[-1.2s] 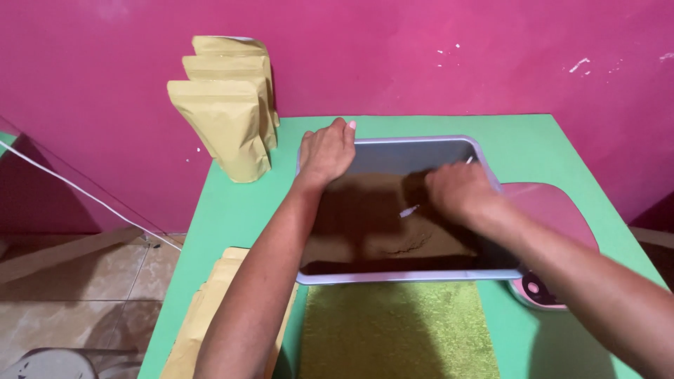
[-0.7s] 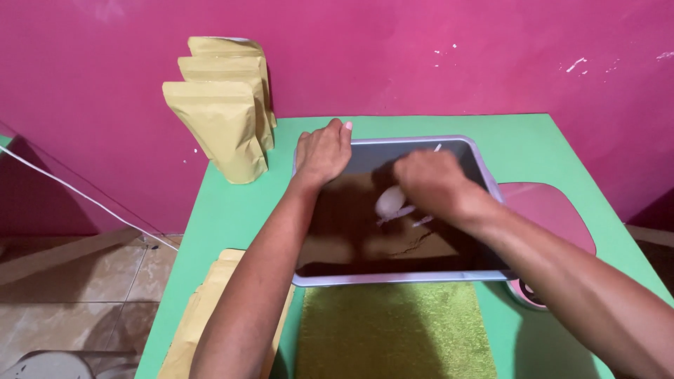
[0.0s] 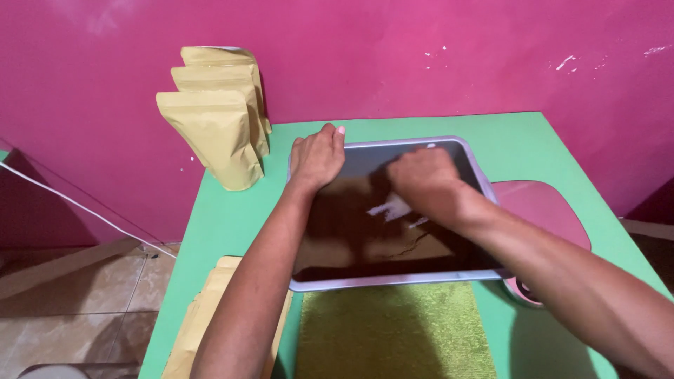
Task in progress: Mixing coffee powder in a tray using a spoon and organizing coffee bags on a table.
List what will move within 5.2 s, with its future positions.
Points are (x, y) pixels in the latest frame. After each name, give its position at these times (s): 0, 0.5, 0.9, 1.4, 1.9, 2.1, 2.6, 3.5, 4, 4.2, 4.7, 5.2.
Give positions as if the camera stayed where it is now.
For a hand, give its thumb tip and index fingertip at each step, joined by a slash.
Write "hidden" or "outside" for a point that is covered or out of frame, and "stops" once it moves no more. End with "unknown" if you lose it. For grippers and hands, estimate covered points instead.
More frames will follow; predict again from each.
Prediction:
white plastic spoon: (405, 193) (444, 231) (374, 228) (366, 229) (400, 189) (393, 178) (377, 202) (437, 192) (381, 191) (373, 195) (418, 199) hidden
right hand: (401, 168)/(405, 188) (447, 221)/(447, 223) (378, 216)/(386, 220) (378, 237)/(376, 224) (401, 189)/(408, 180) (396, 160)/(390, 173) (374, 215)/(365, 213) (433, 175)/(435, 187) (375, 188)/(370, 203) (380, 182)/(379, 185) (420, 170)/(416, 178) (432, 157)/(435, 165)

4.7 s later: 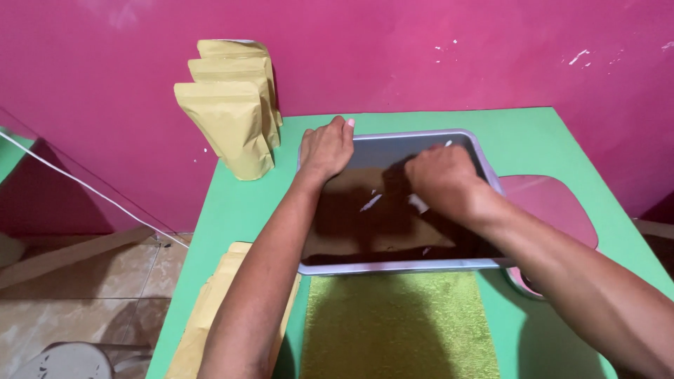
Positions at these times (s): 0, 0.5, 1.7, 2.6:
gray plastic tray of coffee powder: (398, 203) (397, 204) (398, 205) (390, 244)
white plastic spoon: (425, 192) hidden (409, 198) (425, 222)
left hand: (351, 121)/(345, 134) (351, 121)/(344, 134) (337, 113)/(340, 119) (360, 278)/(364, 277)
right hand: (428, 163)/(424, 171) (441, 151)/(443, 159) (408, 179)/(407, 189) (448, 219)/(437, 217)

